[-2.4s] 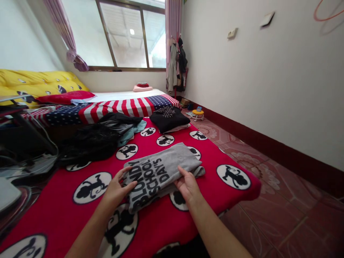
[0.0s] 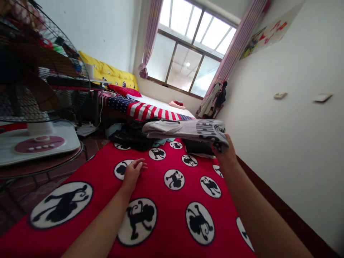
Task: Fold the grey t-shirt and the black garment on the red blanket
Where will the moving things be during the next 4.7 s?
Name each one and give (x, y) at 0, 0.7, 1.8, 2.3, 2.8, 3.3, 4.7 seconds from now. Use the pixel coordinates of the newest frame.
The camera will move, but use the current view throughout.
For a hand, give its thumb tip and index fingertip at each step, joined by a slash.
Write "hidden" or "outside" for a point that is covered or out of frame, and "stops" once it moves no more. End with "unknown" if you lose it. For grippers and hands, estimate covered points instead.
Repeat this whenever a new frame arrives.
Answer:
grey t-shirt with black lettering: (187, 130) (183, 182) (197, 149) (201, 139) stops
black long-sleeved garment: (134, 135) (134, 135) (134, 135) (134, 135) (134, 135) (146, 133) (162, 173)
left hand: (144, 163)/(144, 160) (146, 165)/(147, 162) (150, 167)/(153, 167) (152, 168)/(155, 168) (148, 163)/(153, 159) (133, 144)/(135, 133) (143, 164)/(143, 164)
right hand: (219, 138)/(218, 140) (198, 189)/(199, 185) unknown

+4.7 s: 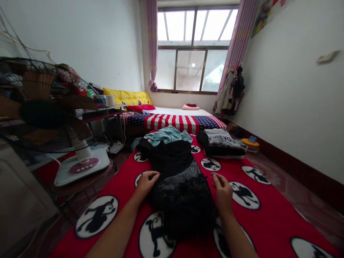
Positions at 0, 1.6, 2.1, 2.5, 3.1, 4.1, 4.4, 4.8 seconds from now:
black long-sleeved garment: (180, 183) (206, 180) (203, 182) (197, 189) (162, 202) (188, 196) (170, 188) (171, 185)
left hand: (159, 175)/(160, 175) (153, 171)/(155, 164) (163, 189)/(171, 188) (187, 236)/(195, 234) (158, 225)/(177, 184) (160, 147)/(161, 144) (165, 156)/(166, 150) (175, 209)/(177, 190)
right hand: (212, 175)/(211, 175) (258, 197)/(258, 191) (245, 199)/(254, 198) (221, 191)/(236, 184) (188, 231)/(176, 205) (243, 138)/(251, 126) (213, 161)/(215, 156) (209, 189)/(203, 173)

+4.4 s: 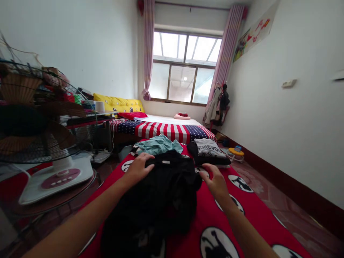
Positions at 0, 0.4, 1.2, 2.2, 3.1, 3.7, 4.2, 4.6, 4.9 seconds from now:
black long-sleeved garment: (159, 197) (160, 193) (162, 192) (167, 191) (167, 194) (164, 198) (173, 221) (172, 222) (169, 216)
left hand: (154, 163)/(156, 158) (164, 219)/(166, 198) (130, 232)/(143, 209) (150, 134)/(149, 133) (142, 200)/(145, 193) (132, 188)/(134, 181) (111, 251)/(117, 251) (146, 182)/(145, 165) (150, 172)/(150, 172)
right hand: (201, 168)/(203, 162) (198, 196)/(192, 179) (203, 231)/(202, 227) (205, 212)/(196, 201) (225, 159)/(225, 156) (209, 176)/(205, 171) unknown

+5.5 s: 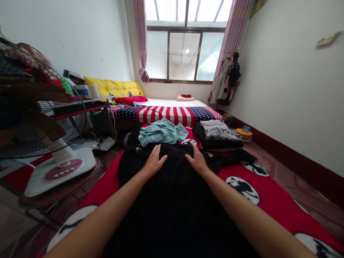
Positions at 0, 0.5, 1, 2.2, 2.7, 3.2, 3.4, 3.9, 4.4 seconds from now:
black long-sleeved garment: (175, 201) (185, 213) (174, 203) hidden (241, 161) (183, 173) (185, 179) (182, 177) (183, 168)
left hand: (166, 154)/(161, 144) (170, 175)/(167, 164) (151, 167)/(144, 154) (155, 173)/(159, 168) (166, 226)/(175, 199) (135, 142)/(134, 131) (146, 179)/(146, 168) (148, 200)/(149, 190) (145, 198)/(147, 189)
right hand: (186, 153)/(190, 141) (218, 166)/(220, 158) (201, 181)/(204, 179) unknown

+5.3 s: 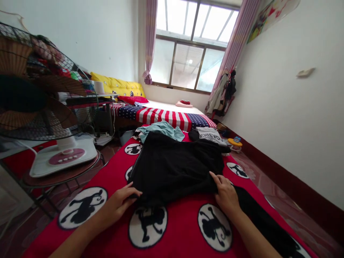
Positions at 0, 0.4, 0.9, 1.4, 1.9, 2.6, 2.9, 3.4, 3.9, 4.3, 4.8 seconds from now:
black long-sleeved garment: (177, 170) (170, 187) (170, 195) (168, 197) (170, 194) (171, 195) (171, 193) (165, 193) (163, 185) (166, 194) (163, 193)
left hand: (134, 197)/(139, 199) (116, 192)/(106, 208) (145, 178)/(146, 177) (147, 155)/(145, 152) (139, 150)/(137, 150) (171, 167)/(173, 162) (171, 166)/(173, 161) (171, 167)/(173, 161) (170, 166)/(170, 156) stops
right hand: (219, 191)/(210, 174) (213, 223)/(198, 215) (221, 185)/(221, 182) (218, 183)/(218, 181) (225, 182)/(224, 184) (211, 155)/(212, 154) (202, 157)/(204, 151) (198, 169)/(204, 161) (202, 129)/(207, 116) (199, 163)/(198, 159) (193, 157)/(194, 156)

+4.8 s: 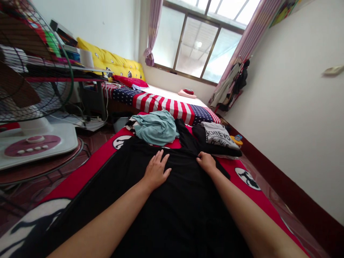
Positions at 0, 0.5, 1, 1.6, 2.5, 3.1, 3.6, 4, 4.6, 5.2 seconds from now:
black long-sleeved garment: (159, 201) (157, 198) (162, 202) (160, 201) (161, 199) (158, 199) (163, 202) (163, 202) (162, 202) (162, 214)
left hand: (170, 168)/(169, 154) (170, 168)/(169, 156) (171, 168)/(170, 157) (126, 140)/(133, 134) (123, 137)/(122, 137) (125, 136)/(127, 137) (175, 169)/(176, 161) (181, 163)/(178, 153) (181, 163)/(177, 152) (177, 167)/(173, 154)
right hand: (197, 157)/(198, 157) (179, 150)/(179, 147) (176, 161)/(176, 152) (203, 168)/(205, 161) (202, 168)/(205, 161) (202, 167)/(205, 162) (202, 168)/(205, 162) (211, 167)/(212, 164) (222, 168)/(222, 168) (219, 183)/(219, 174)

